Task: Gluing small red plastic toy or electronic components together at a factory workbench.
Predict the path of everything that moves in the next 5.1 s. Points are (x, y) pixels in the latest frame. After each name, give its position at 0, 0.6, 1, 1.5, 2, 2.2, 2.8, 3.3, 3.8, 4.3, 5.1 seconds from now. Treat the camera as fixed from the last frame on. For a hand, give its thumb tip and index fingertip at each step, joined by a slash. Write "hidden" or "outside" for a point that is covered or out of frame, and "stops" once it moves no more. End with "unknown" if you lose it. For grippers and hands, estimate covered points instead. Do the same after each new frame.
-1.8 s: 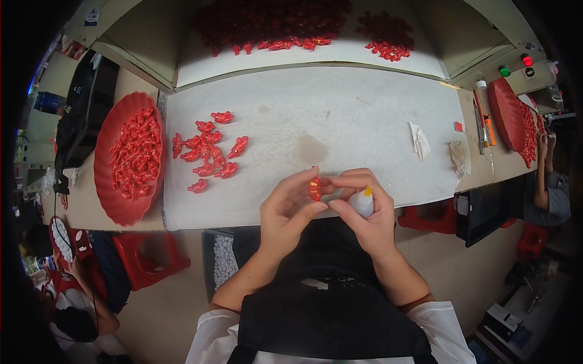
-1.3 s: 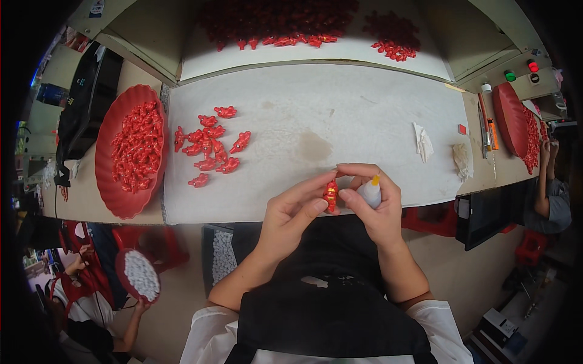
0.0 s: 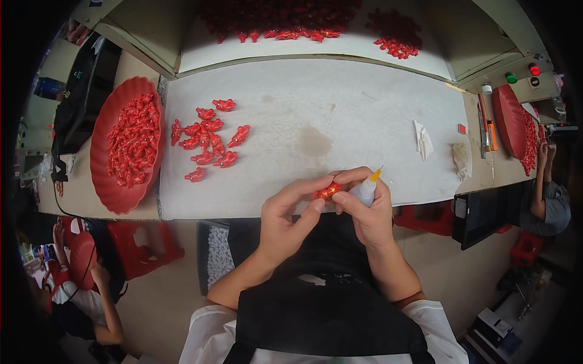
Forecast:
white glue bottle with yellow nozzle: (365, 190) (376, 186) (389, 180) (411, 171) (417, 186) (424, 208) (421, 206) (407, 231) (389, 243) (388, 242) (388, 239)
red plastic toy figure: (328, 191) (207, 143) stops
red plastic toy figure: hidden hidden hidden hidden (320, 163) (332, 180) (331, 187) (333, 191) stops
left hand: (320, 204)/(327, 182) (213, 158)/(208, 140) (318, 38)/(326, 26) outside (312, 169)/(321, 145) (318, 184)/(328, 165) (323, 194)/(339, 175) (317, 187)/(333, 175) (319, 189)/(338, 179) (319, 187)/(337, 179) (318, 187)/(334, 176)
right hand: (338, 195)/(339, 179) (349, 188)/(351, 176) (380, 189)/(390, 162) (403, 180)/(407, 151) (414, 200)/(423, 172) (413, 224)/(432, 194) (421, 220)/(432, 194) (377, 255)/(420, 223) (354, 263)/(400, 236) (353, 263)/(398, 236) (353, 257)/(399, 232)

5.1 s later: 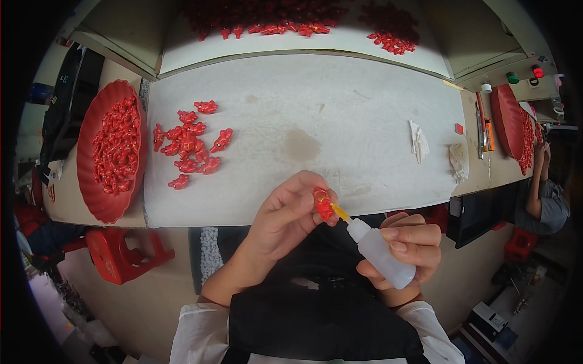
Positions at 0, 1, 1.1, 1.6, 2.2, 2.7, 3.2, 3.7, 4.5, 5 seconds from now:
white glue bottle with yellow nozzle: (381, 253) (453, 154) (476, 165) (460, 163) (428, 223) (400, 256) (389, 235) (387, 244) (402, 235) (479, 162)
red plastic toy figure: (323, 204) (300, 186) (297, 185) (332, 196) (349, 203) (349, 206) (352, 208) (355, 209) (351, 208) (334, 194)
crumpled stained tissue: (457, 161) hidden hidden (450, 151) (394, 186) (382, 198) (389, 182) (376, 191) (377, 189) (463, 141)
left hand: (306, 196)/(323, 184) (283, 180)/(298, 167) (284, 180)/(297, 167) (316, 191)/(331, 175) (334, 200)/(349, 188) (335, 201)/(350, 189) (338, 204)/(353, 191) (341, 205)/(356, 193) (339, 202)/(351, 193) (318, 189)/(330, 177)
right hand: (344, 270)/(392, 248) (436, 161)/(457, 144) (461, 160)/(475, 154) (456, 160)/(461, 154) (409, 201)/(409, 187) (391, 226)/(387, 212) (395, 211)/(390, 197) (384, 218)/(381, 208) (392, 214)/(393, 207) (470, 153)/(476, 147)

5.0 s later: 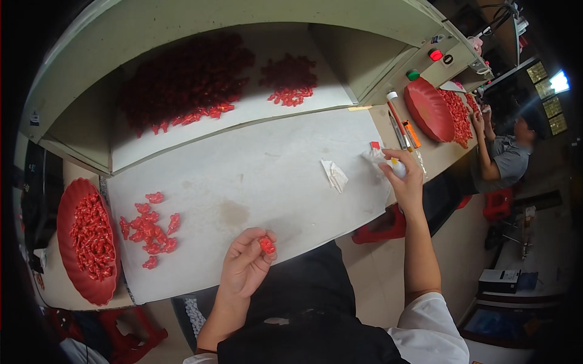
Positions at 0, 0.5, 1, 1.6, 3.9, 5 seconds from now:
white glue bottle with yellow nozzle: (398, 167) (294, 96) (281, 79) (303, 230) (303, 248) (302, 258)
red plastic toy figure: (267, 245) (242, 246) (229, 249) (257, 253) (264, 242) (261, 244)
crumpled stained tissue: (375, 157) hidden hidden (366, 166) stops
small red plastic part: hidden hidden hidden (267, 235) (269, 241) (269, 247)
left hand: (254, 245)/(260, 233) (227, 248)/(232, 233) (216, 251)/(219, 235) (244, 254)/(248, 237) (256, 244)/(261, 231) (259, 249)/(257, 229)
right hand: (387, 163)/(391, 156) (289, 99)/(281, 90) (272, 83)/(263, 77) (274, 240)/(269, 228) (277, 244)/(271, 236) (276, 248)/(270, 241)

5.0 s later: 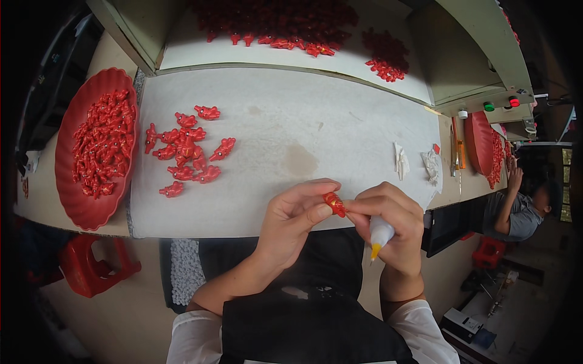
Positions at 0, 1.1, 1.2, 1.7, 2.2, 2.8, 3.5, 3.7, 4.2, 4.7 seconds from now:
white glue bottle with yellow nozzle: (380, 232) (379, 254) (381, 246) (381, 238) (381, 218) (387, 218) (389, 227) (387, 226) (376, 221) (376, 222)
red plastic toy figure: (334, 204) (341, 211) (340, 211) (337, 208) (335, 205) (335, 207) (339, 216) (339, 217) stops
left hand: (327, 209)/(331, 186) (330, 218)/(340, 196) (330, 217)/(337, 196) (328, 214)/(334, 193) (328, 208)/(331, 191) (318, 203)/(335, 199) (327, 223)/(329, 207) (327, 223)/(331, 208) (323, 220)/(326, 205) (320, 220)/(325, 207)
right hand: (350, 214)/(353, 204) (355, 227)/(361, 220) (353, 225)/(359, 216) (350, 219)/(354, 209) (351, 210)/(352, 202) (355, 214)/(357, 190) (354, 225)/(361, 209) (353, 222)/(360, 211) (346, 218)/(352, 210) (346, 218)/(350, 212)

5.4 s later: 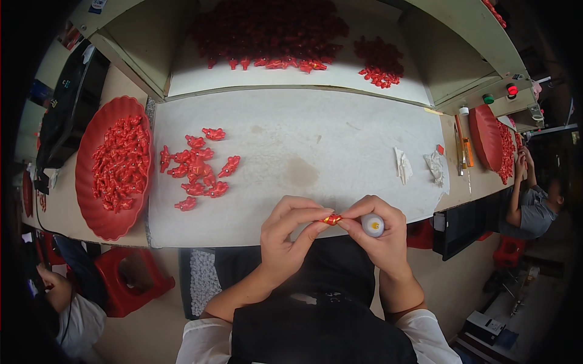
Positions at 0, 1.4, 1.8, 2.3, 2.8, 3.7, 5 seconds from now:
white glue bottle with yellow nozzle: (372, 225) (369, 236) (368, 237) (355, 240) (359, 236) (384, 231) (388, 264)
red plastic toy figure: (332, 219) (332, 219) (329, 219) (321, 218) (173, 191) (167, 195) (167, 195)
left hand: (320, 223)/(324, 213) (324, 221)/(327, 211) (322, 222)/(325, 211) (314, 219)/(316, 208) (177, 200)/(171, 192) (345, 41)/(350, 33) (292, 216)/(314, 214)
right hand: (343, 222)/(346, 217) (343, 226)/(349, 218) (340, 226)/(347, 219) (339, 229)/(340, 217) (336, 227)/(335, 214) (364, 228)/(368, 210) (358, 284)/(397, 256)

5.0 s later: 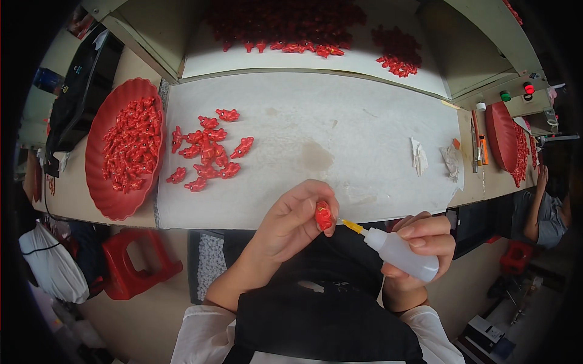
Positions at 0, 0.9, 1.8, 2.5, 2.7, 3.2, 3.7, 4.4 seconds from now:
white glue bottle with yellow nozzle: (401, 254) (380, 266) (380, 264) (387, 265) (420, 212) (375, 64) (411, 146) (394, 229)
red plastic toy figure: (322, 216) (327, 219) (326, 220) (327, 216) (313, 213) (304, 204) (321, 211) (337, 221)
small red plastic part: hidden hidden hidden hidden hidden hidden (375, 136) (352, 224)
left hand: (304, 200)/(327, 198) (309, 204)/(327, 203) (309, 205)/(326, 206) (310, 202)/(324, 201) (292, 200)/(308, 197) (283, 197)/(296, 191) (306, 213)/(316, 198) (327, 223)/(334, 209)
right hand: (368, 273)/(410, 246) (349, 282)/(389, 262) (350, 281)/(388, 260) (360, 279)/(399, 258) (393, 214)/(428, 191) (382, 73)/(376, 59) (377, 141)/(378, 130) (352, 232)/(355, 220)

